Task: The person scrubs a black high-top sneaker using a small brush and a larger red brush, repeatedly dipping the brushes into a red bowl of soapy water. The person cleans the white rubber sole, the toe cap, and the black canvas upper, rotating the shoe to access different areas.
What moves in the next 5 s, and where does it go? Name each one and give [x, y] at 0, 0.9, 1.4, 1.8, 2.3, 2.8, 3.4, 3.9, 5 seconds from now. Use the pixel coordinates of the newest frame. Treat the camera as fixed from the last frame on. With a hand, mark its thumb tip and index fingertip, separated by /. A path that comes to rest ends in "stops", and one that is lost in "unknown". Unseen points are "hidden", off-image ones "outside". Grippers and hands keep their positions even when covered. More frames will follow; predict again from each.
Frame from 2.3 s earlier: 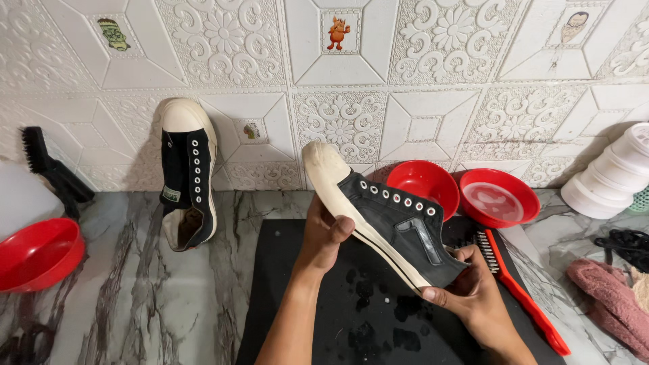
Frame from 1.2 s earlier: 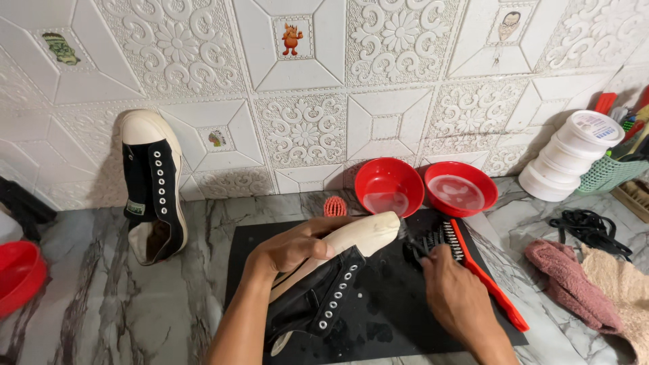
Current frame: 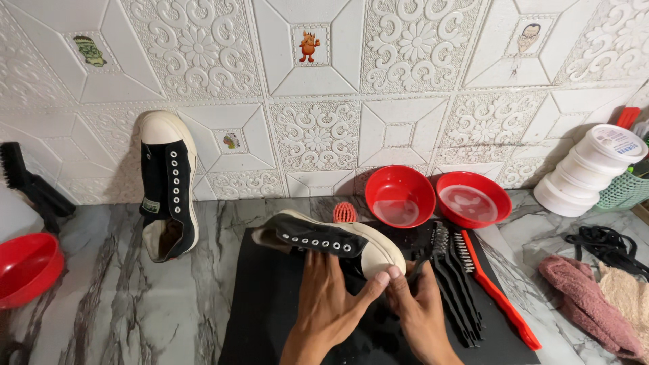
black canvas sneaker with white sole: [333, 243] [302, 273] [295, 264] [311, 241] [325, 239] [325, 240] [322, 244] [322, 245] [325, 251]
small black brush: [424, 260] [425, 210] [415, 215] [415, 209] [362, 296] [359, 298] [364, 293] [366, 290] [374, 289]
left hand: [386, 276]/[340, 220] [311, 281]/[315, 273] [296, 255]/[310, 248] [320, 238]/[329, 258] [341, 251]/[335, 270] [342, 252]/[337, 272] [338, 254]/[342, 267] [336, 258]/[335, 276] [339, 261]/[342, 277]
right hand: [394, 269]/[393, 271] [435, 215]/[430, 206] [436, 221]/[416, 211] [420, 207]/[431, 222] [350, 278]/[376, 290] [354, 278]/[375, 292] [357, 277]/[379, 287] [358, 274]/[381, 288] [369, 272]/[385, 283]

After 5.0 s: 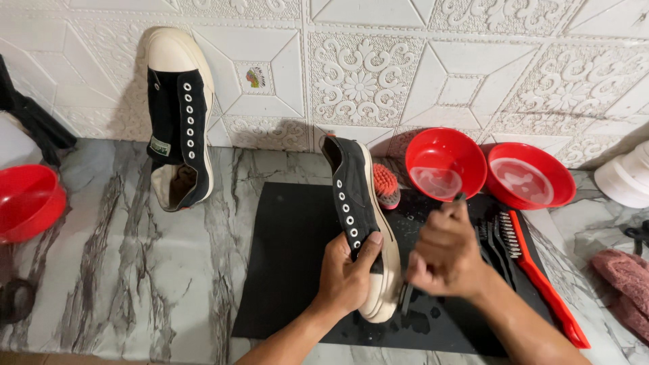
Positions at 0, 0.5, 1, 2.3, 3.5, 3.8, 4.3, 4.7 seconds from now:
small black brush: [418, 272] [412, 285] [414, 279] [426, 273] [430, 259] [427, 251] [422, 250] [414, 271]
left hand: [378, 235]/[379, 252] [380, 233]/[383, 248] [391, 236]/[376, 259] [391, 235]/[385, 256] [380, 228]/[382, 246] [375, 226]/[373, 249] [373, 228]/[368, 252] [376, 234]/[374, 256]
right hand: [414, 252]/[430, 265] [402, 269]/[424, 283] [405, 258]/[429, 273] [422, 250]/[441, 270] [425, 235]/[441, 254] [426, 224]/[441, 248] [419, 224]/[436, 246] [413, 244]/[428, 260]

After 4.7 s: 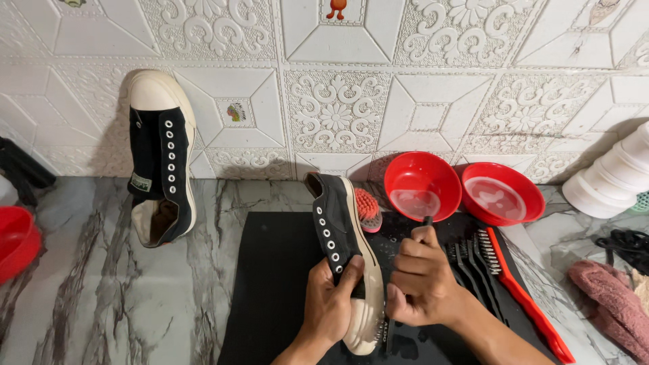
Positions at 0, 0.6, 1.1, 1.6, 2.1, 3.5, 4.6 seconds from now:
black canvas sneaker with white sole: [346, 253] [349, 254] [357, 255] [358, 253] [342, 253] [343, 237] [340, 243]
small black brush: [398, 294] [403, 277] [403, 299] [404, 284] [522, 199] [407, 279] [395, 298]
left hand: [360, 258]/[359, 281] [362, 261]/[362, 281] [373, 266]/[361, 290] [374, 266]/[373, 284] [352, 255]/[363, 252] [368, 251]/[362, 269] [361, 258]/[361, 272]
right hand: [395, 267]/[411, 282] [398, 259]/[413, 277] [390, 281]/[417, 295] [401, 264]/[419, 279] [536, 204]/[534, 200] [397, 257]/[422, 278] [386, 275]/[410, 295]

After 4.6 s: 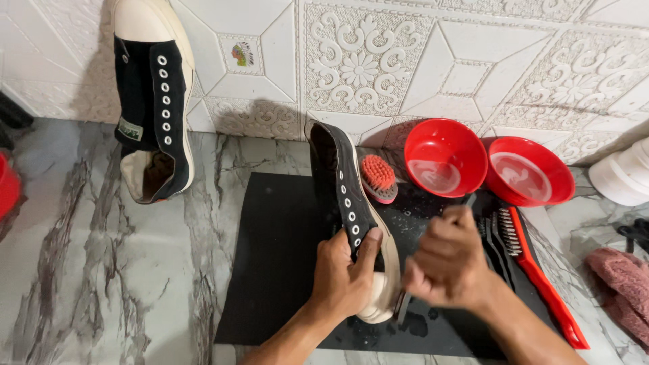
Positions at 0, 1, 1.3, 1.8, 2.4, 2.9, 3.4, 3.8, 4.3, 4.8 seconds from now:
black canvas sneaker with white sole: [355, 215] [352, 223] [357, 223] [359, 223] [362, 223] [369, 228] [368, 229] [366, 231] [359, 227] [360, 229]
small black brush: [416, 279] [425, 266] [432, 237] [421, 265] [412, 294] [418, 267] [415, 264] [427, 249] [425, 266] [428, 282]
left hand: [378, 233]/[376, 248] [368, 224]/[371, 247] [373, 226]/[378, 242] [374, 227]/[377, 246] [377, 233]/[373, 256] [384, 247]/[377, 268] [379, 247]/[379, 263] [380, 237]/[373, 261] [369, 230]/[370, 248] [372, 225]/[374, 248]
right hand: [408, 255]/[431, 276] [419, 244]/[439, 267] [431, 210]/[455, 239] [420, 238]/[448, 262] [398, 271]/[429, 287] [403, 245]/[435, 264] [405, 244]/[434, 265] [426, 230]/[445, 254] [421, 245]/[441, 268] [424, 260]/[451, 286]

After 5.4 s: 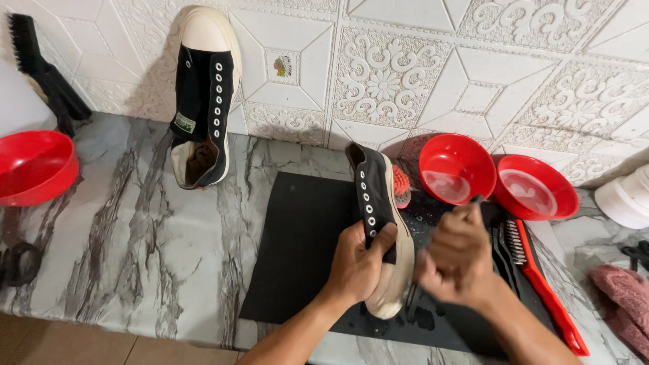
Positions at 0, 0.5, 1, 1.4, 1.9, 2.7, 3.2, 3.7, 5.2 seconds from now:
black canvas sneaker with white sole: [382, 221] [387, 222] [392, 224] [389, 224] [387, 225] [379, 226] [376, 222] [357, 215] [363, 220]
small black brush: [428, 272] [438, 242] [442, 227] [430, 264] [436, 268] [473, 236] [457, 265] [459, 275] [459, 275]
pink cloth: [625, 302] [625, 302] [625, 302] [625, 302] [625, 302] [625, 302] [625, 302] [629, 291] [401, 304]
left hand: [393, 226]/[388, 246] [401, 231]/[392, 252] [407, 237]/[409, 250] [404, 237]/[394, 259] [399, 235]/[396, 254] [390, 229]/[398, 238] [387, 234]/[389, 227] [367, 232]/[364, 234] [373, 226]/[379, 252]
right hand: [423, 251]/[444, 274] [434, 217]/[453, 245] [437, 201]/[458, 228] [420, 250]/[446, 273] [424, 253]/[450, 275] [471, 187]/[485, 221] [447, 268]/[457, 251] [629, 310]/outside [384, 215]/[391, 211]

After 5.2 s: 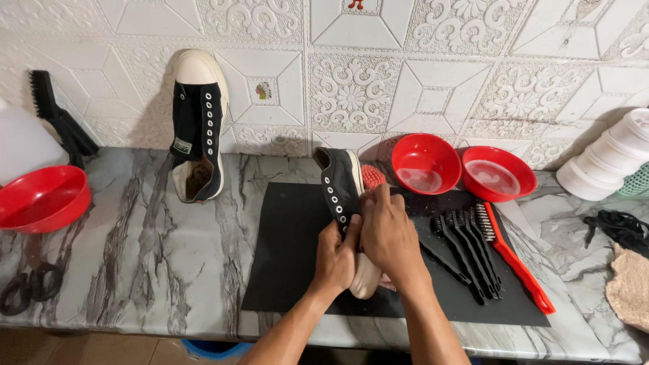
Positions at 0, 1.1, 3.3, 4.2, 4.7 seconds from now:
black canvas sneaker with white sole: [347, 211] [355, 217] [347, 196] [342, 226] [340, 221]
small black brush: [442, 263] [442, 263] [442, 263] [514, 181] [519, 179]
pink cloth: [386, 280] [413, 212] [619, 272] stops
left hand: [356, 215]/[363, 237] [368, 231]/[366, 248] [404, 259]/[362, 201] [359, 289]/[376, 253] [385, 285]/[367, 250]
right hand: [364, 205]/[371, 202] [427, 152]/[434, 160] [502, 328]/[490, 321] [525, 187]/[512, 176] [532, 182]/[519, 177]

